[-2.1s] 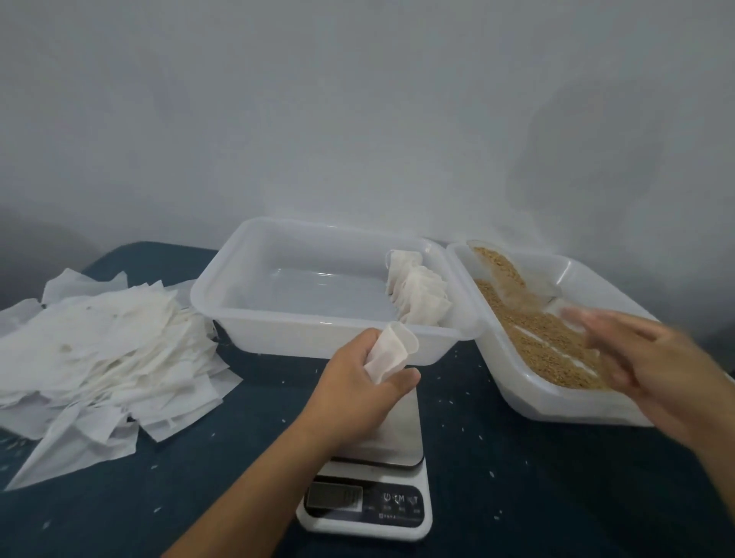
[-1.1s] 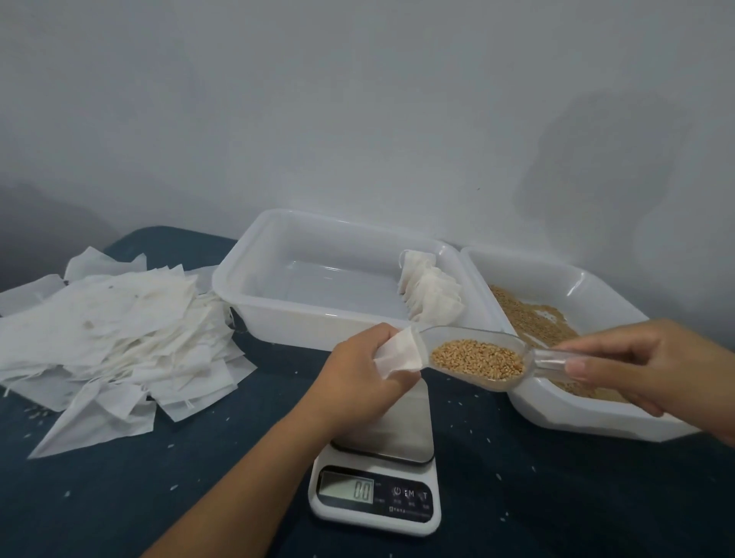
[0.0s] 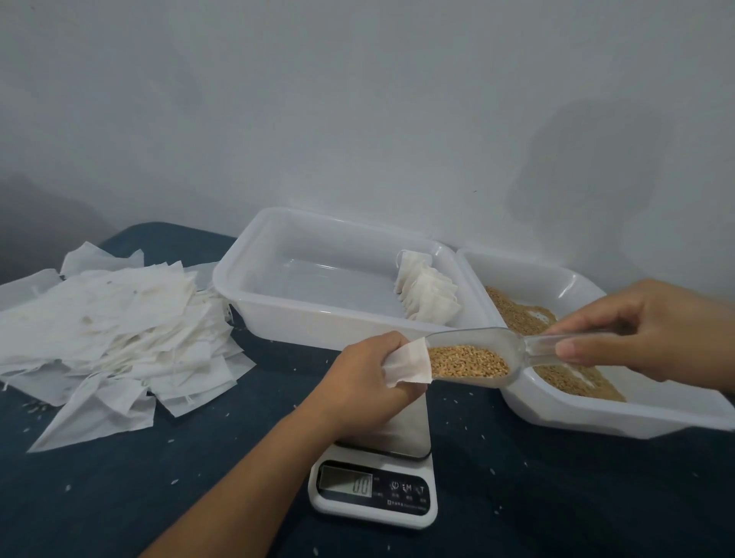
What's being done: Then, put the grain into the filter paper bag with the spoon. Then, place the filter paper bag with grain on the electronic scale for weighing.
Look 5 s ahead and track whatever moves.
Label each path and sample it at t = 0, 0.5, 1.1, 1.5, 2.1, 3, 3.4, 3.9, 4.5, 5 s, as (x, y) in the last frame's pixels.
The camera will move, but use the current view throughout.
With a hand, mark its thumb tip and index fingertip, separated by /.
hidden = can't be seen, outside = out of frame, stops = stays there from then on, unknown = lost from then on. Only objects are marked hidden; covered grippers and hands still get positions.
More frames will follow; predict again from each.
clear plastic scoop: (496, 356) (495, 355) (497, 354) (498, 356) (490, 350) (398, 261) (415, 257) (436, 266) (422, 274) (377, 314)
white filter paper bag: (408, 365) (406, 365) (403, 362) (402, 358) (394, 347) (388, 355) (403, 356) (412, 354) (406, 350) (388, 386)
left hand: (428, 379)/(420, 363) (428, 378)/(419, 364) (427, 377)/(416, 368) (429, 372)/(417, 360) (426, 354)/(422, 340) (418, 357)/(428, 355) (433, 363)/(445, 347) (415, 339)/(428, 341) (409, 339)/(420, 330) (386, 372)/(385, 371)
right hand: (564, 344)/(541, 335) (567, 347)/(542, 337) (584, 336)/(545, 331) (606, 345)/(553, 339) (566, 359)/(540, 349) (428, 341)/(430, 332) (428, 336)/(449, 337) (440, 334)/(461, 336) (430, 342)/(451, 342) (406, 370)/(428, 370)

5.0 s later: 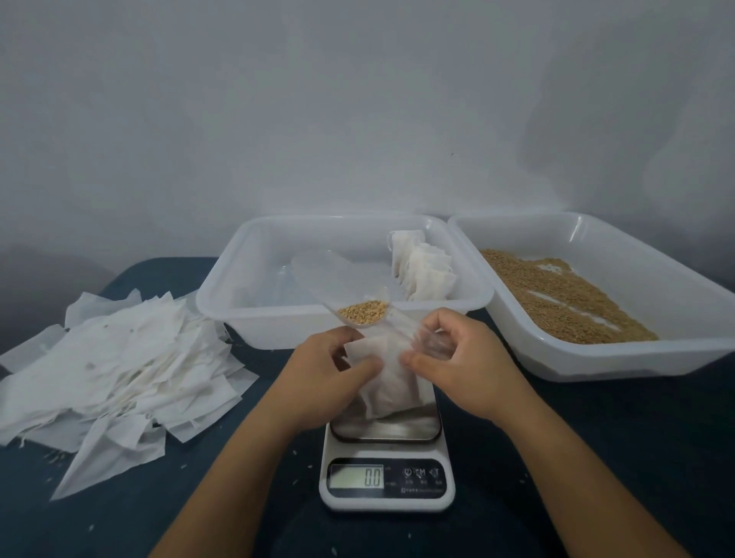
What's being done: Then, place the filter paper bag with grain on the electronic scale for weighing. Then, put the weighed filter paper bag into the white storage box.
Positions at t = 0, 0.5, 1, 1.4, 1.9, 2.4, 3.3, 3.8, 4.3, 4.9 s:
clear plastic scoop: (358, 303) (384, 270) (409, 256) (411, 254) (421, 248) (457, 224) (478, 218) (482, 235) hidden hidden
white filter paper bag: (388, 373) (384, 371) (385, 376) (385, 376) (392, 376) (400, 346) (440, 286) stops
left hand: (379, 359)/(377, 359) (352, 332)/(348, 342) (338, 328)/(337, 343) (349, 333)/(347, 350) (379, 345)/(365, 337) (406, 317)/(420, 317) (427, 289)/(434, 268) (407, 247)/(402, 229) unknown
right hand: (399, 353)/(420, 348) (410, 327)/(427, 326) (427, 312)/(440, 312) (429, 311)/(442, 311) (442, 302)/(454, 304) (477, 283)/(488, 286) (496, 275)/(510, 279) (502, 284)/(518, 273) unknown

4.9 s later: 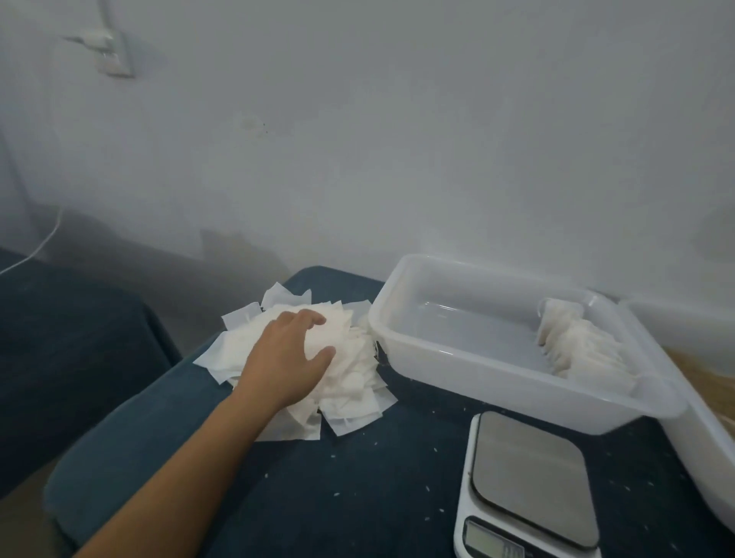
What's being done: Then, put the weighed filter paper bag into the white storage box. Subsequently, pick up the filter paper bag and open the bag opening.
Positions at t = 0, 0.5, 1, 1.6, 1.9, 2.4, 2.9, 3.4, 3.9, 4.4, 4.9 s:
white filter paper bag: hidden hidden hidden (523, 410) (517, 419) (534, 417) (534, 416) (541, 428) (534, 439) (512, 413) (524, 459)

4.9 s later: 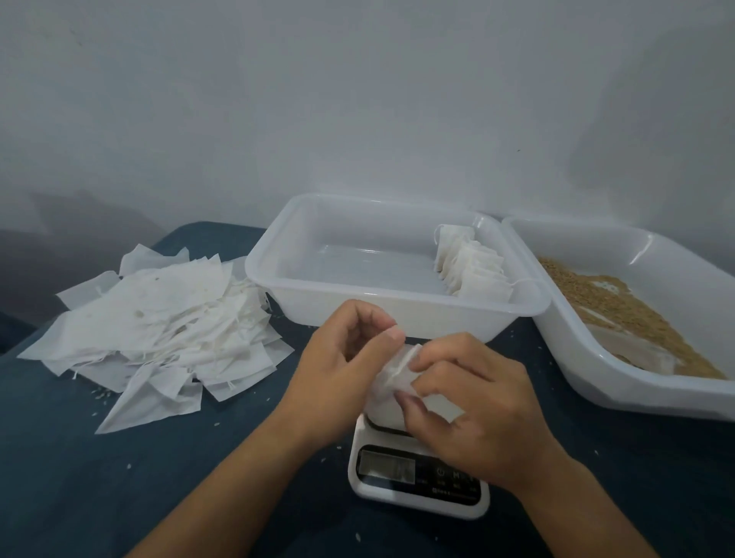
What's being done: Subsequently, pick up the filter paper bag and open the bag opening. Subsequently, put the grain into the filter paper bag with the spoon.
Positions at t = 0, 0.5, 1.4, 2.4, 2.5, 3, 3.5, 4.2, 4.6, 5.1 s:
clear plastic scoop: (629, 347) (629, 347) (629, 347) (629, 347) (629, 347) (591, 315) (626, 324) (611, 320) (559, 271) (567, 261)
white filter paper bag: (402, 380) (414, 370) (416, 424) (439, 350) (446, 353) (447, 359) (440, 344) (450, 361) (450, 360) (443, 348)
left hand: (400, 336)/(398, 333) (435, 434)/(460, 421) (427, 455)/(446, 443) (476, 366)/(464, 352) (478, 369)/(464, 350) (479, 372)/(464, 366) (476, 362)/(465, 341) (484, 385)/(480, 358) (479, 371)/(472, 332) (477, 368)/(467, 312)
right hand: (402, 378)/(420, 387) (435, 368)/(435, 369) (418, 422)/(408, 452) (622, 284)/(631, 281) (614, 320)/(631, 309) (599, 346)/(591, 352) (675, 319)/(703, 337) (631, 325)/(655, 336) (570, 292)/(575, 302) (582, 276)/(589, 293)

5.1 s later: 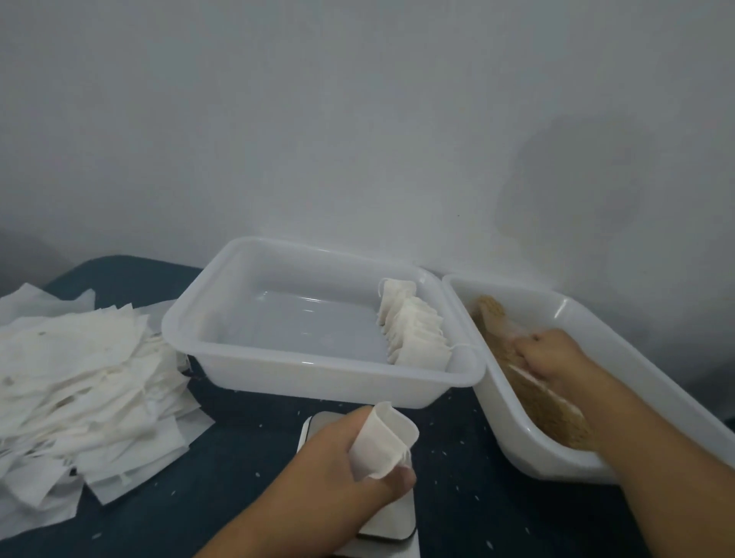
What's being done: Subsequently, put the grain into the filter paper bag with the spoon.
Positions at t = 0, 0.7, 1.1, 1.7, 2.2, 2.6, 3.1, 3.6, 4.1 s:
clear plastic scoop: (501, 328) (497, 316) (449, 413) (460, 449) (454, 448) (448, 453) (453, 449) (459, 444) (459, 432)
white filter paper bag: (382, 442) (356, 414) (342, 410) (359, 432) (368, 441) (369, 440) (368, 439) (363, 436) (353, 424)
left hand: (416, 465)/(408, 401) (385, 439)/(377, 413) (372, 429)/(360, 405) (377, 451)/(371, 431) (390, 462)/(381, 435) (392, 466)/(381, 436) (392, 463)/(381, 438) (391, 455)/(379, 435) (387, 443)/(386, 417)
right hand: (513, 339)/(519, 356) (525, 353)/(520, 346) (530, 450)/(505, 415) (553, 479)/(516, 421) (549, 464)/(506, 403) (550, 470)/(500, 405) (554, 467)/(508, 404) (558, 475)/(516, 413) (546, 467)/(514, 423)

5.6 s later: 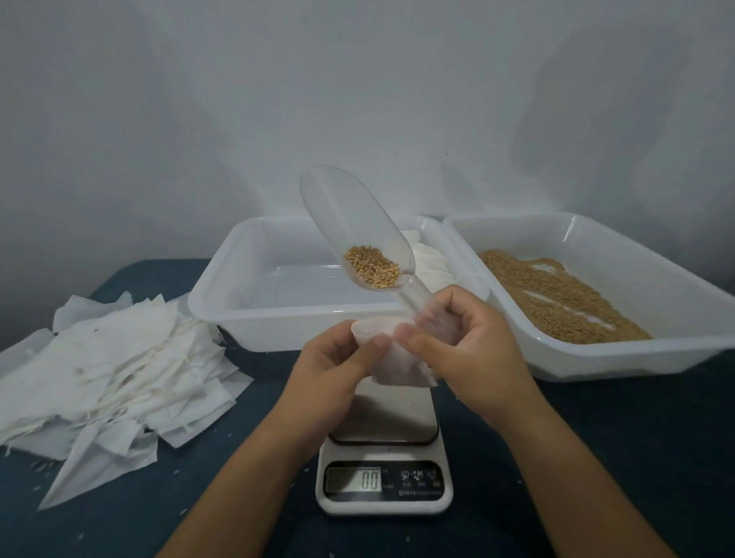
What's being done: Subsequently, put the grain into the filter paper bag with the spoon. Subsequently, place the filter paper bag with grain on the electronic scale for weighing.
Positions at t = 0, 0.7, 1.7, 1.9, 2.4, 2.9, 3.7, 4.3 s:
clear plastic scoop: (373, 253) (361, 305) (402, 270) (407, 266) (404, 267) (451, 245) (550, 235) (536, 259)
white filter paper bag: (394, 353) (383, 381) (379, 377) (379, 377) (380, 378) (385, 364) (457, 272) (441, 286)
left hand: (385, 336)/(399, 326) (367, 355)/(367, 362) (310, 324)/(310, 337) (315, 327)/(315, 340) (357, 337)/(350, 349) (369, 336)/(366, 348) (446, 247)/(442, 254) (428, 282)/(422, 272)
right hand: (396, 329)/(420, 328) (397, 356)/(421, 350) (424, 319)/(440, 320) (427, 316)/(443, 318) (425, 318)/(441, 318) (469, 292)/(483, 274) (563, 277)/(583, 269) (552, 290)/(565, 285)

